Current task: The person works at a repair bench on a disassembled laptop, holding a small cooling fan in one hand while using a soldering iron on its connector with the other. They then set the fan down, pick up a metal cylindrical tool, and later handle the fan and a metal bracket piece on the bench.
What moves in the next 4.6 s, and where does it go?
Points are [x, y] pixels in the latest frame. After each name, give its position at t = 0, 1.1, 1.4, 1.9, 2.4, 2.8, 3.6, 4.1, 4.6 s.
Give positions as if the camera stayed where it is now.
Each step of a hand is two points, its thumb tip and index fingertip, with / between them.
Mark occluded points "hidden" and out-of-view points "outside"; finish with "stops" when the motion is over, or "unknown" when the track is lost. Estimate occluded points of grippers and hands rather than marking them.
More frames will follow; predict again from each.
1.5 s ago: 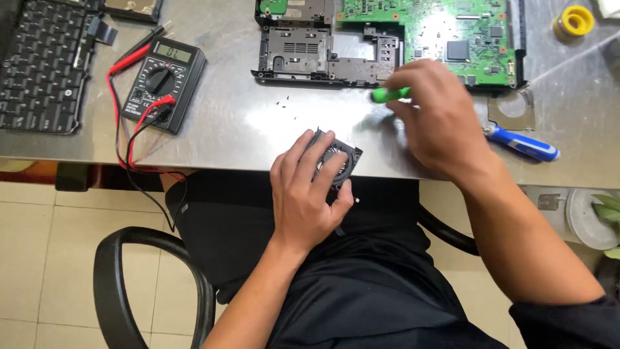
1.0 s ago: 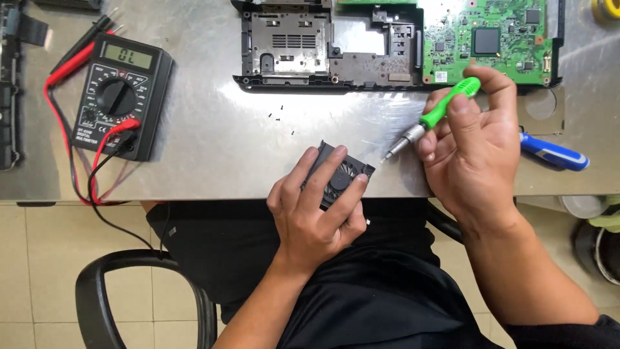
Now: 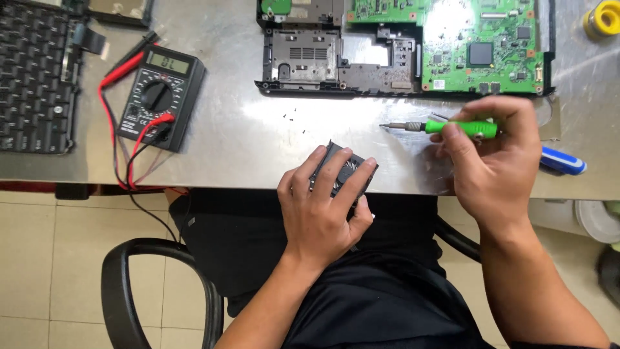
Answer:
black laptop cooling fan: [343, 174] [351, 168] [347, 161] stops
green-handled screwdriver: [441, 127] [427, 136] [374, 123] [192, 120] [185, 139] [184, 152] [183, 153] hidden hidden
small dark screwdriver bit: [384, 126] [401, 108] hidden hidden hidden hidden hidden hidden hidden
small dark screwdriver bit: hidden hidden hidden hidden hidden hidden outside [358, 107] [362, 114]
left hand: [361, 196]/[372, 164] [366, 192]/[355, 149] [334, 130]/[343, 90] [187, 117]/[194, 101] [153, 122]/[181, 125] [150, 136]/[177, 138] [179, 80]/[192, 94] [201, 71]/[206, 89] [224, 95]/[227, 103]
right hand: [450, 120]/[473, 110] [421, 141]/[422, 124] [377, 140]/[370, 122] [402, 28]/outside outside outside outside [368, 104]/[366, 101] [373, 109]/[369, 106]

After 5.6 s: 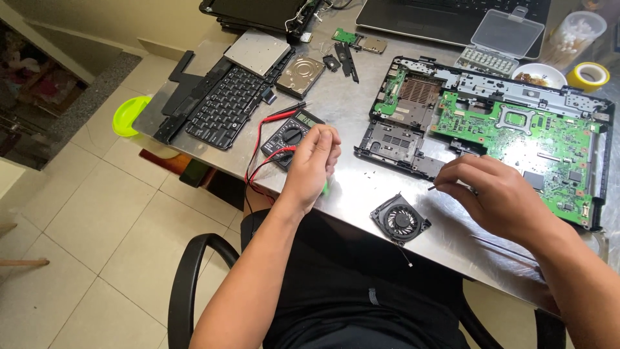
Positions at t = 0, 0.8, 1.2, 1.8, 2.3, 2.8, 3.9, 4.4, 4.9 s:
green-handled screwdriver: [326, 184] [334, 187] [372, 212] [412, 216] [406, 221] [403, 222] [395, 207] [430, 179] [443, 170]
small dark screwdriver bit: [432, 188] [429, 191] [432, 187] [433, 218] [418, 221] [416, 224] [367, 181] [410, 137] [395, 159]
left hand: [328, 131]/[336, 145] [333, 142]/[336, 148] [358, 168]/[367, 180] [400, 191]/[404, 201] [403, 191]/[409, 197] [401, 191]/[408, 195] [367, 167]/[380, 166] [336, 169]/[333, 167] [334, 172]/[324, 157]
right hand: [443, 187]/[440, 184] [440, 190]/[437, 187] [442, 186]/[440, 183] [444, 216]/[439, 211] [426, 224]/[423, 211] [420, 228]/[424, 216] [404, 226]/[411, 219] [436, 201]/[454, 187] [461, 174]/[482, 163]

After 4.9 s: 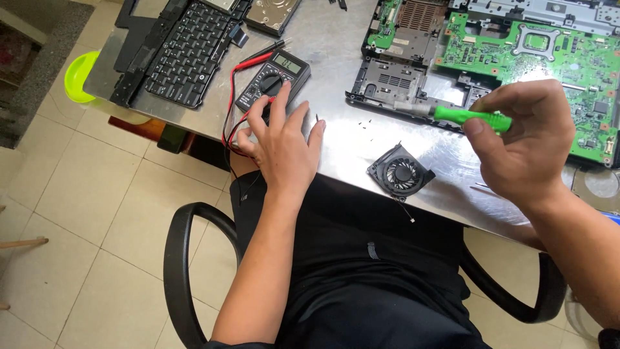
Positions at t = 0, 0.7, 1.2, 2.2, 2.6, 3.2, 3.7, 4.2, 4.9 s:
black laptop cooling fan: [402, 174] [391, 173] [380, 173] stops
green-handled screwdriver: [449, 113] [478, 110] [431, 134] stops
small dark screwdriver bit: [391, 105] [449, 154] [407, 169] stops
left hand: [320, 125]/[308, 109] [401, 190]/[405, 168] [391, 192]/[398, 177] stops
right hand: [471, 117]/[497, 101] [501, 79]/[504, 60] [432, 118]/[429, 120] [426, 117]/[430, 119] [428, 115]/[439, 109] [428, 118]/[439, 92] [431, 116]/[446, 93] [433, 115]/[453, 94] [432, 116]/[453, 90]

